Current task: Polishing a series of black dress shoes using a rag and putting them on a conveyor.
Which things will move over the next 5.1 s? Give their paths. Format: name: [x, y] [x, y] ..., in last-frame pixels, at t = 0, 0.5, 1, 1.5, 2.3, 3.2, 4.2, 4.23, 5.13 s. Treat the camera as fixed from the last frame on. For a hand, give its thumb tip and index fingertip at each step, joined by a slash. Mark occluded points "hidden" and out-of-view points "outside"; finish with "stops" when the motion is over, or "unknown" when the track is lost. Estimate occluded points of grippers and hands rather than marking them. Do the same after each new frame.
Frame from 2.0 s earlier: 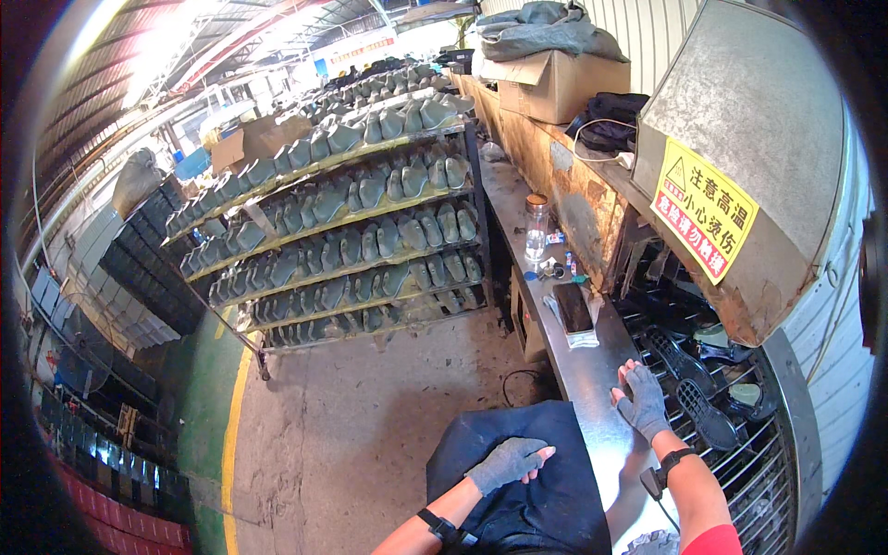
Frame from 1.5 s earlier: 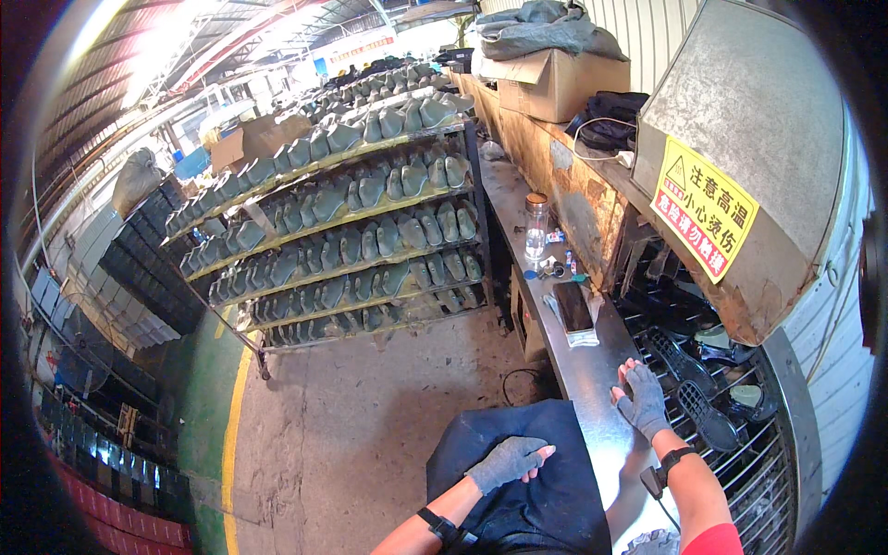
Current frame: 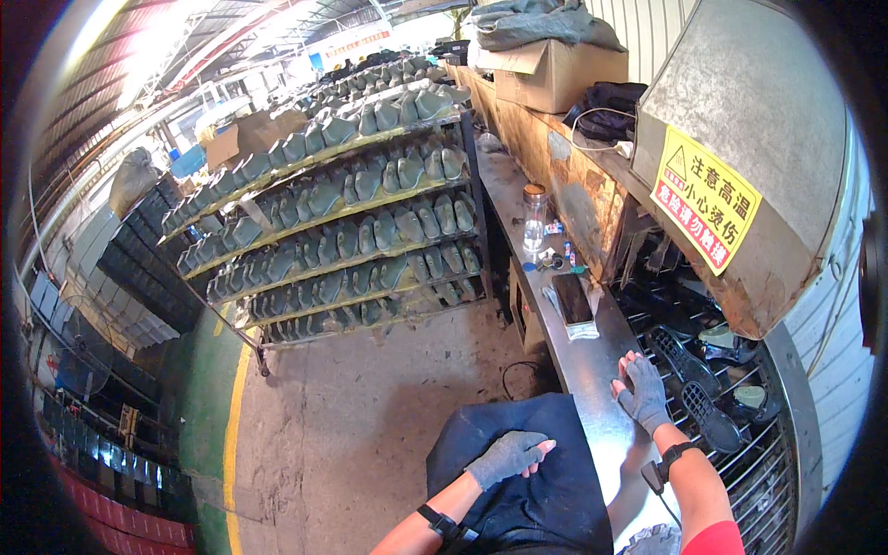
black rubber shoe sole: [712, 418] [712, 418] [712, 418] [712, 418] [712, 418] [627, 434] [530, 489] [531, 489] [521, 427]
glossy black shoe on green last: [752, 402] [752, 402] [752, 402] [752, 402] [752, 402] [752, 413] [549, 495] [553, 494] [507, 483]
left hand: [553, 443]/[539, 461] [553, 443]/[540, 461] [553, 442]/[540, 460] [553, 442]/[539, 460] [545, 445]/[534, 462] [525, 481]/[530, 468] [541, 417]/[560, 408] [543, 419]/[553, 407] [505, 408]/[554, 395]

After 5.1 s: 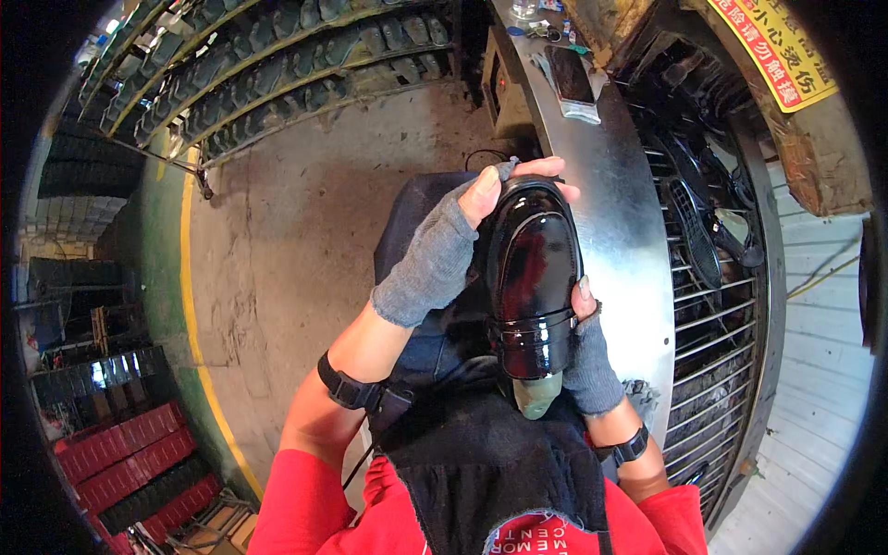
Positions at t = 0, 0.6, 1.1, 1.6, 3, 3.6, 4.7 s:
black rubber shoe sole: [516, 186] [507, 219] [442, 233] [521, 275] [507, 408] [496, 382] [519, 252]
glossy black shoe on green last: [534, 289] [528, 310] [479, 310] [581, 305] [554, 405] [561, 333] [490, 301]
left hand: [486, 158]/[554, 161] [540, 317]/[540, 196] [432, 350]/[395, 188] [557, 273]/[544, 209] [522, 312]/[527, 343] [458, 238]/[492, 254] [396, 246]/[476, 246]
right hand: [580, 274]/[530, 267] [572, 291]/[515, 290] [560, 334]/[524, 304] [584, 327]/[587, 250] [530, 461]/[545, 360] [637, 266]/[531, 281] [532, 357]/[538, 299]

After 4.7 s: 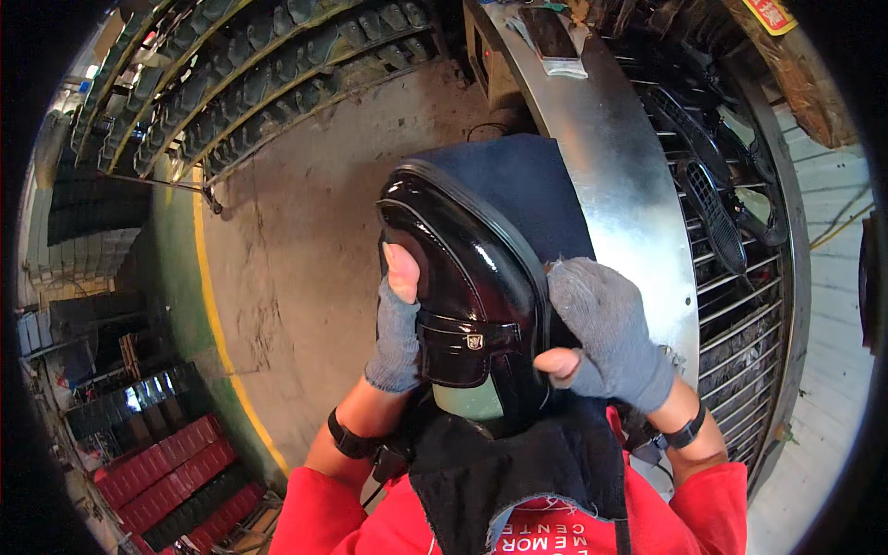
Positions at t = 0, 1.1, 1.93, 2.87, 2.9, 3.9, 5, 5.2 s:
black rubber shoe sole: [506, 236] [431, 314] [465, 185] [724, 397] stops
glossy black shoe on green last: [465, 298] [479, 302] [493, 180] [744, 402] stops
black rubber shoe sole: [715, 218] [715, 218] [715, 218] [715, 218] [715, 218] [517, 245] [492, 327] [506, 268]
glossy black shoe on green last: [758, 212] [758, 212] [758, 212] [758, 212] [758, 212] [756, 242] [551, 276] [582, 266]
left hand: [376, 244]/[469, 232] [489, 113]/[531, 141] [482, 247]/[484, 219] [501, 227]/[516, 233] [500, 228]/[515, 234] [511, 270]/[517, 260] [465, 153]/[531, 129] [532, 176]/[509, 140]
right hand: [532, 349]/[537, 284] [541, 234]/[495, 252] [531, 226]/[509, 219] [702, 266]/[732, 234] [701, 257]/[730, 225] [739, 214]/[736, 229] [596, 277]/[549, 282] [619, 271]/[562, 277]

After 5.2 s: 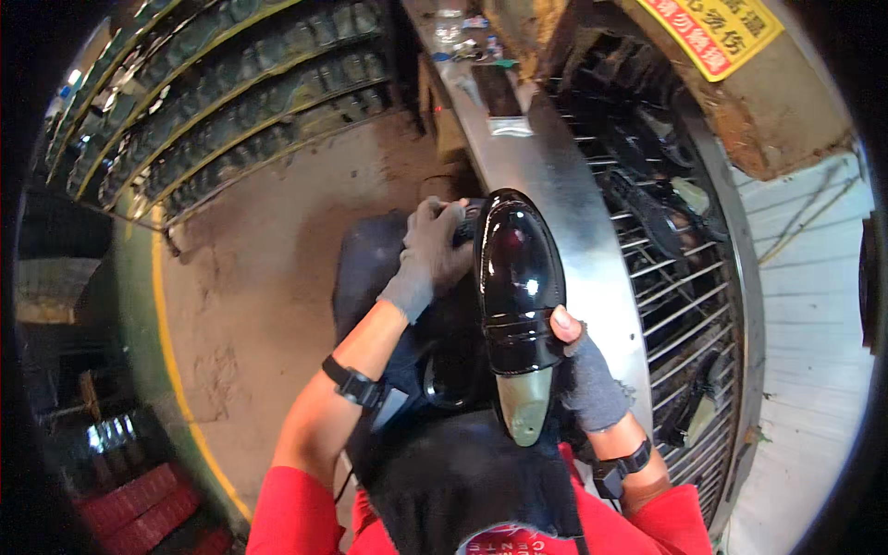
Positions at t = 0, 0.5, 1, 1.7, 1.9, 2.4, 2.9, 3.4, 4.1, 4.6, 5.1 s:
black rubber shoe sole: [455, 312] [428, 242] [451, 197] [427, 268] [378, 278] [473, 300] [469, 321] [492, 383] [512, 441] [456, 392] [452, 350]
glossy black shoe on green last: [522, 305] [480, 308] [475, 303] [443, 343] [397, 347] [530, 328] [511, 332] [498, 387] [480, 414] [465, 369] [444, 431]
left hand: [477, 226]/[456, 192] [384, 168]/[455, 152] [405, 183]/[479, 168] [440, 358]/[417, 230] [359, 402]/[310, 233] [503, 315]/[480, 234] [475, 331]/[475, 283] [471, 313]/[490, 332] [463, 347]/[485, 376] [426, 290]/[458, 326] [406, 256]/[422, 250]
right hand: [557, 306]/[507, 316] [532, 281]/[484, 286] [529, 285]/[483, 285] [495, 322]/[461, 329] [509, 361]/[472, 329] [542, 352]/[541, 267] [487, 383]/[505, 294] [492, 438]/[509, 376] [500, 484]/[511, 456] [643, 347]/[501, 329] [440, 512]/[434, 399]

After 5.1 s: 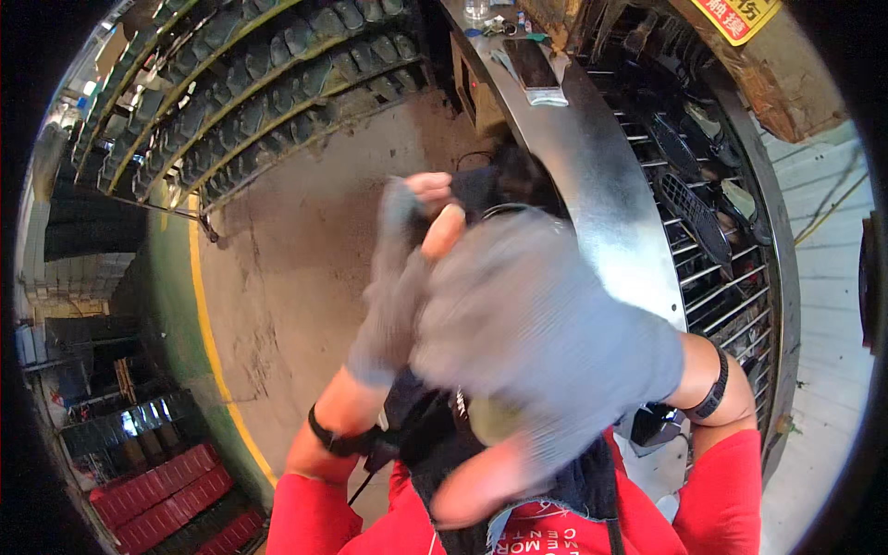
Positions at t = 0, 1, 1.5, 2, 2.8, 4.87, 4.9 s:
black rubber shoe sole: [497, 321] [497, 241] [500, 219] [449, 245] [488, 304] [748, 329] [748, 329]
glossy black shoe on green last: [493, 395] [468, 300] [484, 297] [495, 295] [526, 301] [759, 341] [759, 341]
black rubber shoe sole: [695, 218] [695, 218] [695, 218] [695, 218] [695, 218] [582, 226] [576, 224]
left hand: [457, 219]/[472, 214] [386, 259]/[463, 246] [400, 279]/[455, 249] [503, 296]/[455, 196] [491, 233]/[464, 173] [527, 239]/[537, 243] [521, 243]/[530, 247]
right hand: [485, 480]/[484, 360] [516, 348]/[536, 288] [493, 345]/[522, 195] [532, 305]/[506, 257] [556, 327]/[525, 310] [688, 226]/[697, 208] [711, 229]/[711, 222]

